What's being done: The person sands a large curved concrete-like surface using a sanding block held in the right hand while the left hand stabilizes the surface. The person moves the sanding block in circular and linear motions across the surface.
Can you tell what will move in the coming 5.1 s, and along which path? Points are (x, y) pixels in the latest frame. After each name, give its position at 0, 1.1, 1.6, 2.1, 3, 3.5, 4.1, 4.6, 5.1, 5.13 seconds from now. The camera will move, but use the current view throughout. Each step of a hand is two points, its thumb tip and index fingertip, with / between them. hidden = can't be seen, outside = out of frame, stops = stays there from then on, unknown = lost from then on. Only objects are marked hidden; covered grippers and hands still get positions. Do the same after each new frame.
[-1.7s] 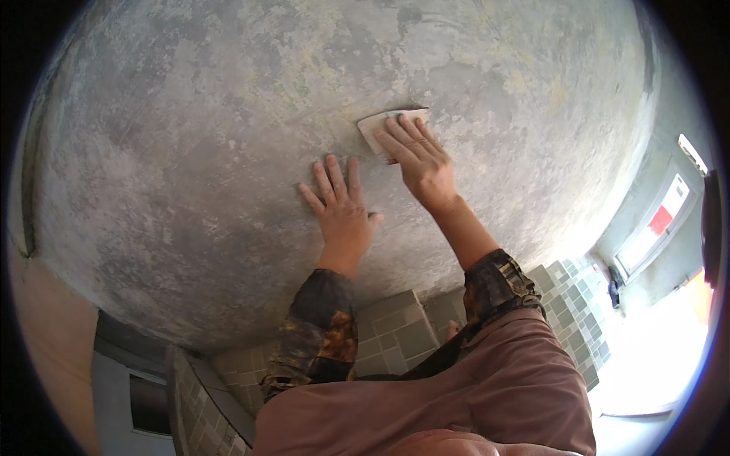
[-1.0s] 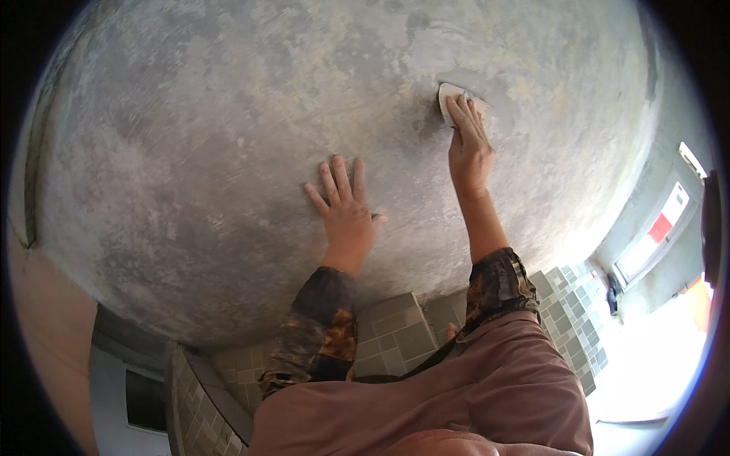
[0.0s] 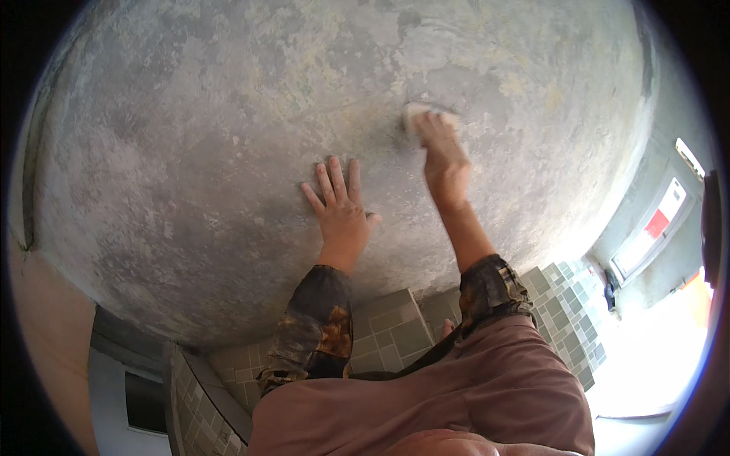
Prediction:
folded reddish-brown sandpaper with pale backing: (430, 121) (392, 168) (402, 168) (413, 150) (353, 231) (349, 265) (331, 269) (357, 274) (388, 267) (384, 269)
right hand: (432, 139)/(417, 120) (406, 179)/(385, 165) (409, 180)/(391, 167) (410, 168)/(391, 154) (359, 236)/(342, 232) (353, 275)/(337, 271) (342, 291)/(321, 283) (369, 292)/(349, 285) (400, 282)/(383, 277) (395, 286)/(379, 280)

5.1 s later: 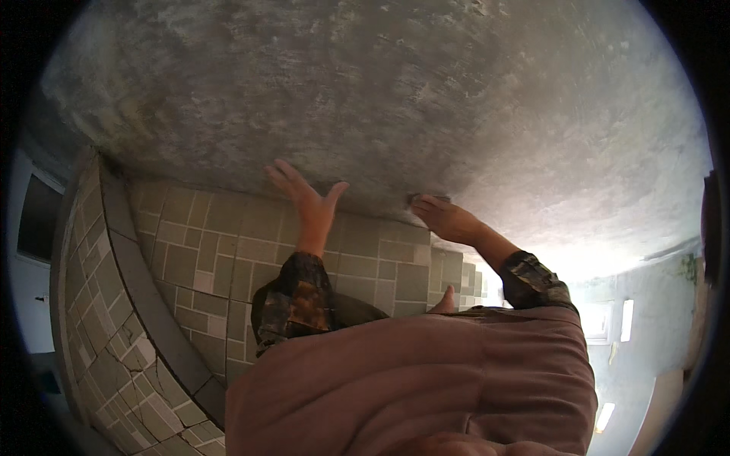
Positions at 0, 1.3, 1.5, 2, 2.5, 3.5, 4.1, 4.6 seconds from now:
folded reddish-brown sandpaper with pale backing: (428, 201) (409, 213) (379, 210) (397, 214) (428, 218) (429, 218) (422, 204) (394, 191)
left hand: (342, 182)/(278, 159) (361, 187)/(341, 156) unknown
right hand: (427, 223)/(414, 206) (410, 233)/(400, 223) (385, 231)/(374, 219) (400, 233)/(388, 220) (428, 237)/(419, 225) (428, 239)/(416, 223) (411, 230)/(399, 214) (392, 216)/(376, 199)

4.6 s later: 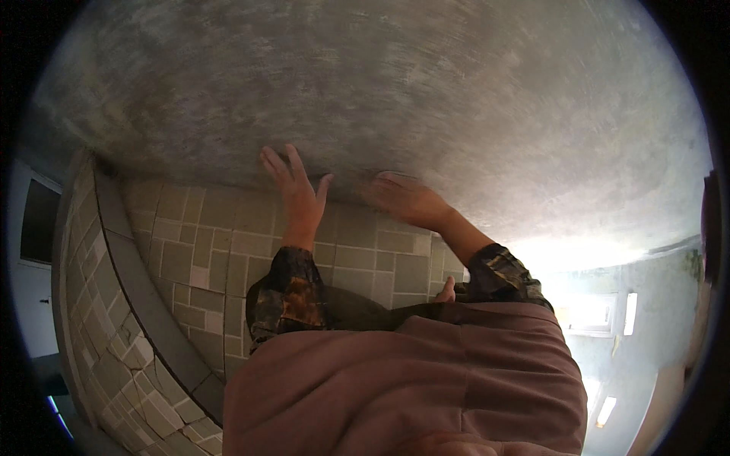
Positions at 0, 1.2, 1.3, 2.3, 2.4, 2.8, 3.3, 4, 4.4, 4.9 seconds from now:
folded reddish-brown sandpaper with pale backing: (391, 181) (367, 181) (397, 191) (354, 161) (365, 166) (395, 170) (465, 165) (495, 185) (486, 195) (442, 176)
left hand: (331, 173)/(290, 141) (302, 168)/(285, 139) (302, 167)/(284, 138) (303, 166)/(285, 138) (303, 167)/(285, 139) (308, 165)/(282, 140) (322, 177)/(307, 147) (421, 204)/(415, 172) (473, 187)/(471, 171) (445, 185)/(438, 178)
right hand: (389, 207)/(372, 190) (365, 207)/(351, 194) (384, 218)/(373, 208) (363, 188)/(339, 169) (378, 193)/(353, 175) (395, 197)/(378, 178) (455, 185)/(446, 168) (504, 189)/(495, 169) (506, 192)/(490, 166) (537, 174)/(560, 151)

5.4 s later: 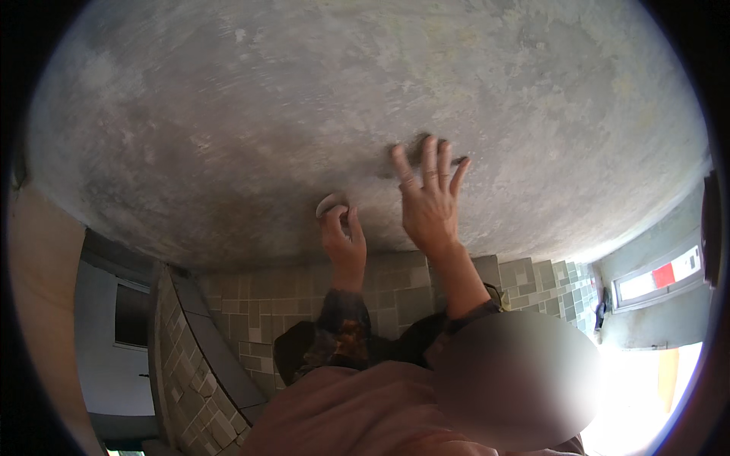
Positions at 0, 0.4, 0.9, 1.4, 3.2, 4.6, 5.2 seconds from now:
folded reddish-brown sandpaper with pale backing: (332, 206) (333, 215) (333, 210) (335, 210) (337, 206) (329, 190) (324, 200)
left hand: (352, 211)/(345, 208) (357, 219)/(346, 212) (349, 210)/(347, 208) (352, 211)/(350, 210) (354, 208)/(355, 206) (352, 193)/(349, 190) (338, 199)/(336, 196)
right hand: (411, 188)/(395, 149) (397, 207)/(358, 179) (391, 209)/(363, 180) (393, 209)/(360, 180) (380, 208)/(363, 174) (399, 201)/(365, 170) (399, 201)/(364, 170)

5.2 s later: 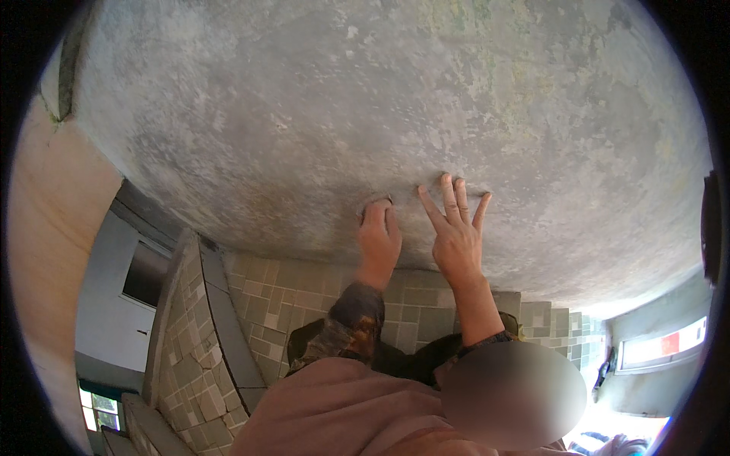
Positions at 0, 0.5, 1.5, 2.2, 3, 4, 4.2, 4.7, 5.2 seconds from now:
folded reddish-brown sandpaper with pale backing: (376, 207) (365, 206) (337, 216) (307, 196) (321, 213) (335, 198) (353, 187) (374, 200) (396, 207)
left hand: (390, 209)/(389, 206) (380, 209)/(379, 207) (350, 213)/(348, 210) (323, 194)/(321, 191) (332, 206)/(331, 206) (351, 195)/(349, 193) (372, 192)/(370, 190) (392, 202)/(390, 199) (411, 208)/(411, 204)
right hand: (446, 222)/(421, 187) (447, 222)/(421, 187) (456, 224)/(423, 186) (458, 223)/(426, 186) (458, 222)/(426, 186) (457, 224)/(424, 187) (455, 224)/(423, 187) (452, 223)/(423, 187) (481, 216)/(460, 171)

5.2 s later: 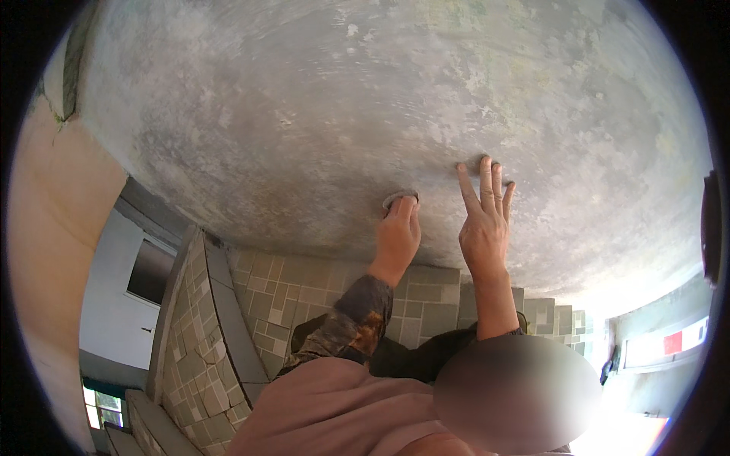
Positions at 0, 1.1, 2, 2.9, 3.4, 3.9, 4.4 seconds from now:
folded reddish-brown sandpaper with pale backing: (399, 202) (388, 178) (353, 168) (367, 155) (377, 160) (386, 168) (380, 177)
left hand: (414, 203)/(413, 199) (405, 183)/(403, 181) (372, 172)/(371, 172) (392, 159)/(389, 159) (398, 167)/(396, 166) (408, 170)/(407, 170) (401, 177)/(398, 177)

